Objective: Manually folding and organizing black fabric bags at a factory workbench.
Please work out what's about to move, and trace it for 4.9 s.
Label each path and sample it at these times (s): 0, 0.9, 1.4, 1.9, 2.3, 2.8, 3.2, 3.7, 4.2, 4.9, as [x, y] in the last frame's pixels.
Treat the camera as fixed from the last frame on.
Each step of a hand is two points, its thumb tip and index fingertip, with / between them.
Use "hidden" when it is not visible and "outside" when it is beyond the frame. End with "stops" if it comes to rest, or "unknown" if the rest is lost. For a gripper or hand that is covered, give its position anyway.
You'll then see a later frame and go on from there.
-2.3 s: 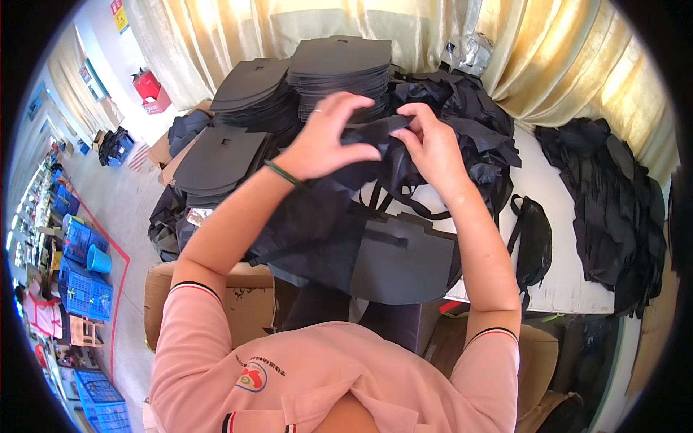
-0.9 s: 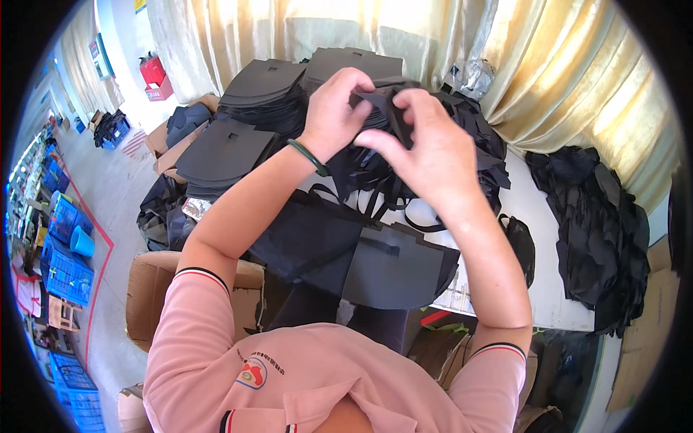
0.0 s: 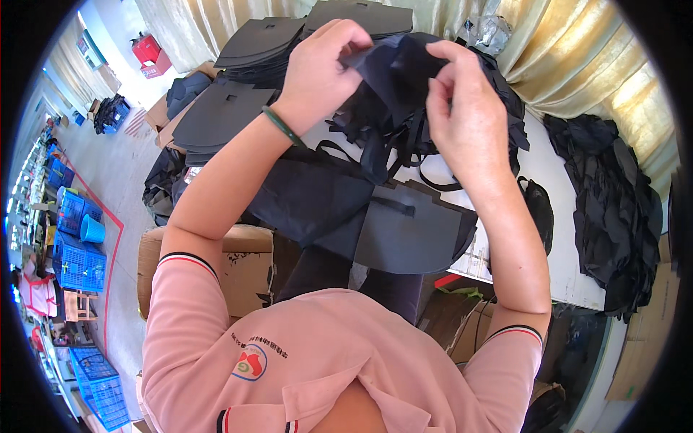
black fabric bag piece with strap: [392, 87] [349, 196] [353, 230] [346, 218] [335, 215] [323, 206] [316, 206] [327, 207] [326, 224] [306, 200]
dark gray slotted foam panel: [220, 115] [220, 115] [220, 115] [220, 115] [220, 115] [220, 115] [226, 115] [273, 90] [366, 179] [385, 211]
left hand: [362, 63]/[366, 49] [246, 163]/[253, 150] [263, 192]/[256, 180] [266, 182]/[266, 170] [245, 168]/[245, 163] [302, 143]/[294, 117] [243, 141]/[238, 120] [233, 123]/[238, 102] [329, 175]/[336, 147] [282, 125]/[282, 122]
right hand: [439, 83]/[438, 51] [458, 277]/[444, 259] [448, 238]/[446, 231] [399, 255]/[398, 218] [402, 258]/[399, 220] [349, 175]/[346, 163] [340, 178]/[338, 175] [347, 152]/[351, 151] [356, 160]/[357, 156] [410, 193]/[401, 176]

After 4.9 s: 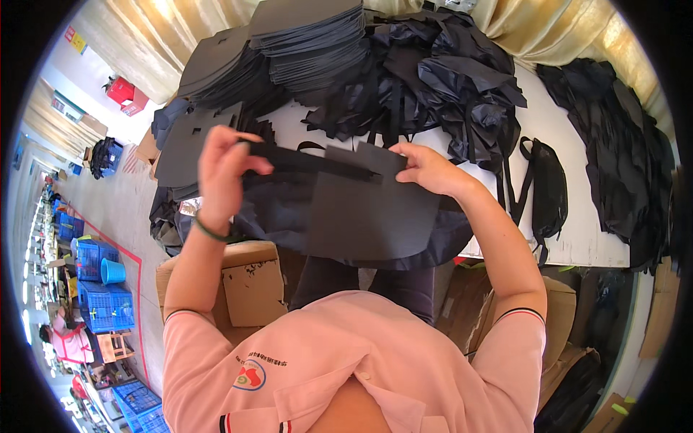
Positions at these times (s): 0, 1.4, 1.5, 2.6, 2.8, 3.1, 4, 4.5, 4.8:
black fabric bag piece with strap: [290, 211] [314, 226] stops
dark gray slotted foam panel: [374, 206] [401, 227] [400, 226] [403, 221] stops
black fabric bag piece with strap: hidden hidden hidden [391, 128] [384, 108] [352, 106] [367, 69] [420, 230] [386, 321]
left hand: [241, 146]/[240, 143] [390, 209]/[415, 192] [392, 207]/[416, 189] [338, 114]/[351, 108] [334, 119]/[344, 95] [316, 117]/[344, 101] [297, 113]/[280, 86] [348, 168]/[344, 149] [373, 225]/[369, 158]
right hand: [400, 180]/[387, 162] [422, 210]/[413, 174] [422, 210]/[414, 174] [344, 215]/[329, 196] [370, 189]/[357, 181] [375, 101]/[338, 45] outside [380, 210]/[422, 164] [385, 255]/[417, 212]

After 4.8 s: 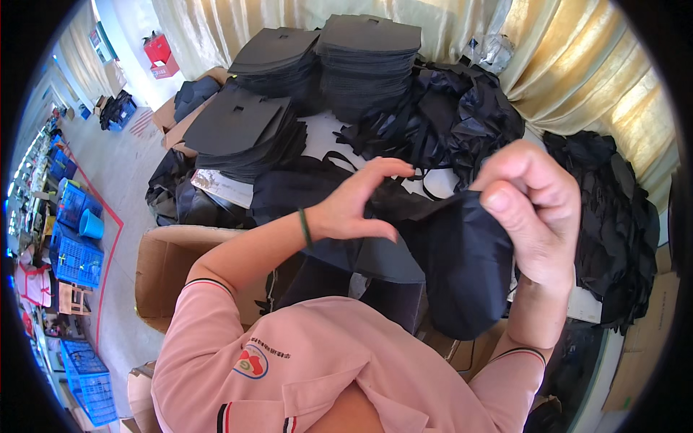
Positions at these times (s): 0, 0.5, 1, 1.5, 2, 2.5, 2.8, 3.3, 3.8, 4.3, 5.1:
black fabric bag piece with strap: [460, 254] [405, 236] [382, 236] [496, 265] [423, 285] [361, 235] [363, 227] [353, 223] [346, 221] [335, 229] [332, 219]
dark gray slotted foam panel: [233, 121] [233, 121] [233, 121] [233, 121] [233, 121] [233, 121] [233, 121] [233, 121] [233, 121] [233, 121] [239, 104]
left hand: [398, 229]/[409, 174] [310, 181]/[326, 168] [273, 214]/[279, 205] [374, 241]/[397, 203] [284, 228]/[282, 221] [305, 191]/[291, 182] [310, 186]/[300, 177] [279, 168]/[283, 163] [268, 144]/[264, 149] [341, 166]/[337, 152] [233, 124]/[237, 109]
right hand: [484, 196]/[482, 192] [526, 346]/[517, 332] [504, 315]/[505, 305] [594, 289]/[573, 249] [561, 292]/[563, 288] [461, 246]/[465, 247] [451, 232]/[457, 222] [392, 270]/[397, 229] [398, 252]/[403, 215] [339, 180]/[345, 155] [344, 176]/[345, 174]

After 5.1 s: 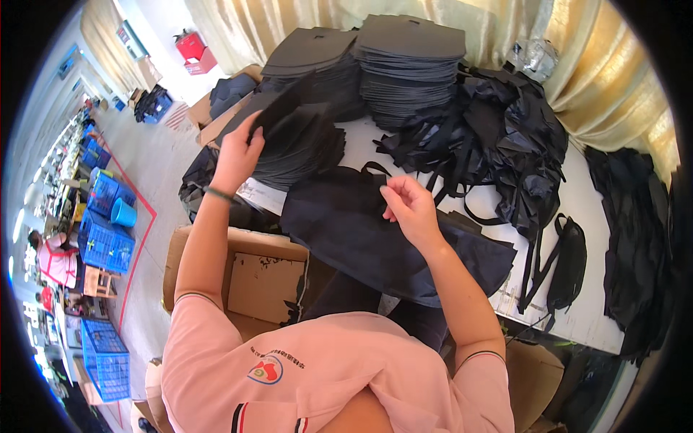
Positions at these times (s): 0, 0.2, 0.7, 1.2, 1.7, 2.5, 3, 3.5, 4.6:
black fabric bag piece with strap: [368, 236] [374, 236] [357, 255] [441, 272] [344, 230] [352, 229] stops
dark gray slotted foam panel: [271, 110] [350, 142] [398, 213] [389, 213] [441, 262] [440, 263] [443, 266] [438, 270] [438, 270]
left hand: [264, 132]/[268, 116] [303, 159]/[313, 146] [374, 211]/[384, 179] [386, 189]/[386, 183] [257, 158]/[251, 148] [435, 244]/[456, 236] [448, 249]/[474, 221] [412, 297]/[441, 267] [437, 93]/[434, 89]
right hand: [383, 193]/[384, 191] [391, 171]/[396, 170] [402, 184]/[396, 182] [425, 212]/[413, 195] [466, 235]/[455, 218] [463, 248]/[461, 214] [467, 248]/[472, 218] [502, 147]/[514, 129] [463, 128]/[465, 71]

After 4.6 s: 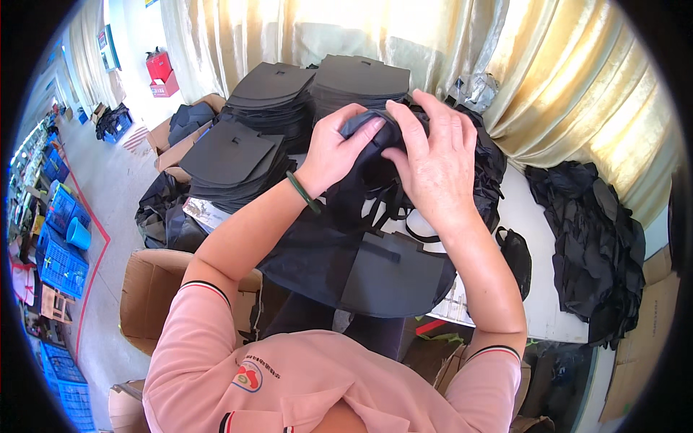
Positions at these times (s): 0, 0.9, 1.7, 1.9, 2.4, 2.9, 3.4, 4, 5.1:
black fabric bag piece with strap: [368, 168] [362, 236] [340, 268] [335, 262] [321, 262] [312, 253] [311, 249] [311, 245] [349, 295]
dark gray slotted foam panel: [227, 153] [227, 153] [227, 153] [227, 153] [227, 153] [227, 153] [228, 150] [272, 119] [365, 241]
left hand: [378, 124]/[376, 121] [284, 189]/[298, 176] [259, 228]/[254, 216] [256, 228]/[254, 213] [249, 214]/[251, 202] [269, 185]/[263, 154] [241, 174]/[240, 163] [244, 140]/[248, 127] [354, 223]/[352, 215]
right hand: [397, 150]/[398, 105] [431, 339]/[434, 328] [433, 269]/[436, 255] [385, 298]/[385, 261] [391, 282]/[389, 253] [340, 225]/[335, 224] [314, 242]/[314, 239] [308, 249]/[308, 247] [373, 243]/[361, 231]

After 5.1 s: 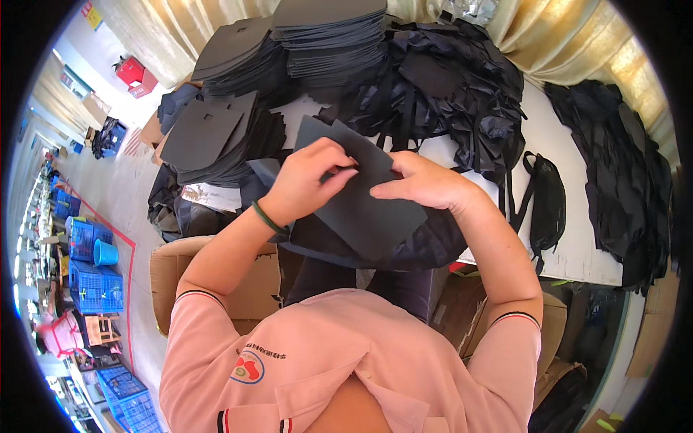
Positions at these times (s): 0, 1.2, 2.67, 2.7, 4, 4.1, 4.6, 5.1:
black fabric bag piece with strap: [363, 251] [307, 192] stops
dark gray slotted foam panel: [363, 193] [404, 226] [415, 221] stops
heap of crumpled black fabric pieces: [444, 89] [444, 89] [444, 89] [444, 89] [455, 76] [456, 79] [432, 90] [432, 90]
left hand: [348, 172]/[343, 163] [391, 212]/[413, 196] [391, 255]/[414, 220] [391, 256]/[414, 220] [394, 259]/[414, 225] [394, 256]/[415, 222] [397, 218]/[406, 200] [408, 127]/[396, 92]
right hand: [373, 193]/[359, 179] [425, 212]/[432, 190] [411, 119]/[413, 114] [415, 114]/[417, 108] [418, 108]/[419, 78] [405, 126]/[405, 92] [458, 121]/[470, 91] [477, 9]/[472, 10]

